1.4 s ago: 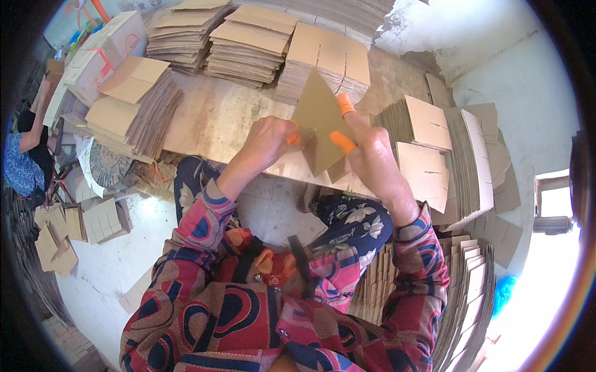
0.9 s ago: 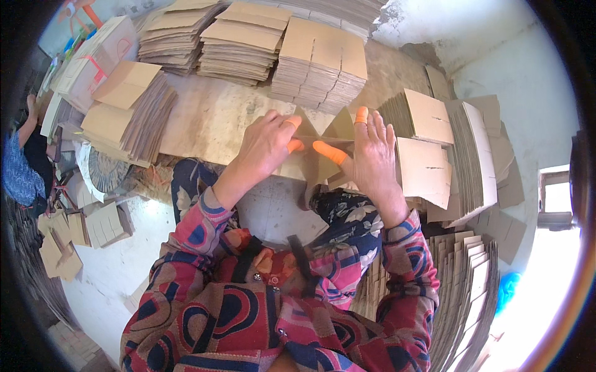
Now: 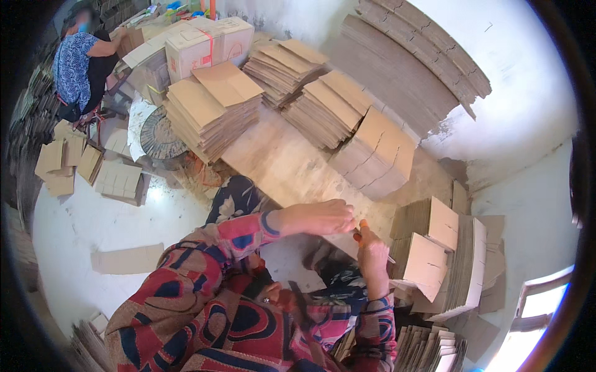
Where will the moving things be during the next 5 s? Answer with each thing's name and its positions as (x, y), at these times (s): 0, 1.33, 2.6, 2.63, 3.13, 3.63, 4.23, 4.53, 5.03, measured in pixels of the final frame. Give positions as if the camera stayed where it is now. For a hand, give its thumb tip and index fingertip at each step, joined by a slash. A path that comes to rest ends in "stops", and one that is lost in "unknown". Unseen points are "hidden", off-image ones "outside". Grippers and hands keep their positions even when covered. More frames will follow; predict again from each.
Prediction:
interlocked cardboard divider: (352, 232) (218, 91) stops
single-slot cardboard sheet: (426, 265) (426, 265) (432, 243) (432, 242) (426, 247) (452, 255) (421, 227) (417, 224) (386, 214)
two-slot cardboard sheet: (386, 141) (386, 141) (386, 141) (387, 147) (393, 147) (396, 212) (358, 218) stops
left hand: (344, 226)/(349, 221) (262, 157)/(253, 152) (367, 159)/(368, 158) (368, 158)/(369, 157) (386, 154)/(380, 151) (366, 212)/(376, 212) (351, 211)/(350, 211) (347, 208)/(351, 209) (346, 208)/(351, 209)
right hand: (363, 237)/(368, 219) (403, 262)/(428, 267) (432, 273)/(435, 269) (431, 271)/(433, 267) (423, 273)/(431, 270) (442, 280)/(468, 282) (435, 239)/(461, 223) (431, 234)/(457, 215) (386, 230)/(413, 200)

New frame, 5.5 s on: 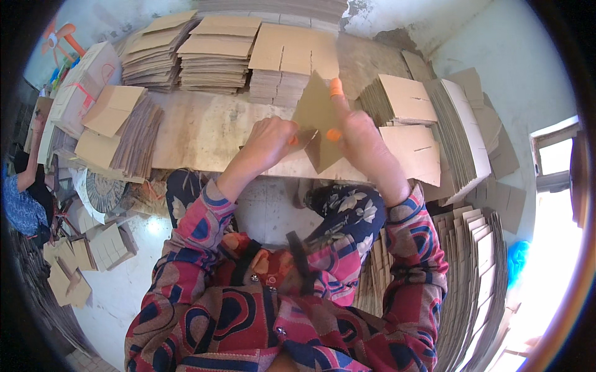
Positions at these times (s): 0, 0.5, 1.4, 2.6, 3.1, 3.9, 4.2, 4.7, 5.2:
single-slot cardboard sheet: (318, 123) (322, 140) (316, 157) (290, 142) (298, 150) (106, 89) (108, 118) (111, 113) (111, 113)
two-slot cardboard sheet: (300, 144) (316, 141) (290, 145) (301, 147) (305, 154) (94, 109) (100, 132) (102, 137) (102, 137)
single-slot cardboard sheet: (413, 153) (413, 153) (363, 105) (321, 134) (316, 156) (135, 53) (124, 98) stops
left hand: (285, 139)/(289, 137) (290, 138)/(291, 140) (268, 145)/(268, 134) (284, 141)/(285, 112) (284, 145)/(301, 130) (129, 137)/(123, 122) (124, 140)/(124, 137) (143, 134)/(137, 123) (201, 146)/(196, 136)
right hand: (336, 131)/(342, 81) (375, 144)/(409, 125) (406, 114)/(424, 80) (320, 132)/(351, 106) (327, 157)/(321, 146) (350, 195)/(355, 184) (355, 217)/(358, 208) (391, 167)/(418, 163) (402, 172)/(405, 169)

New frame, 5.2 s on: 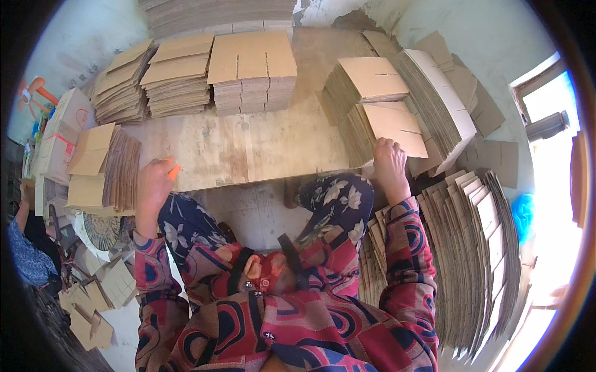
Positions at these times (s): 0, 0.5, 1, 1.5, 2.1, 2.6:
single-slot cardboard sheet: (395, 128) (386, 127) (384, 96) (380, 92) (326, 92) (315, 93)
two-slot cardboard sheet: (252, 57) (252, 57) (252, 57) (255, 47) (268, 135) (267, 134)
left hand: (177, 169)/(171, 161) (213, 137)/(208, 126) (247, 83)/(243, 67) (236, 66)/(239, 55) (253, 136)/(253, 135) (253, 136)/(255, 135)
right hand: (381, 151)/(382, 147) (418, 147)/(423, 130) (419, 134)/(426, 127) (403, 127)/(419, 112) (378, 112)/(380, 87) (370, 110)/(363, 83)

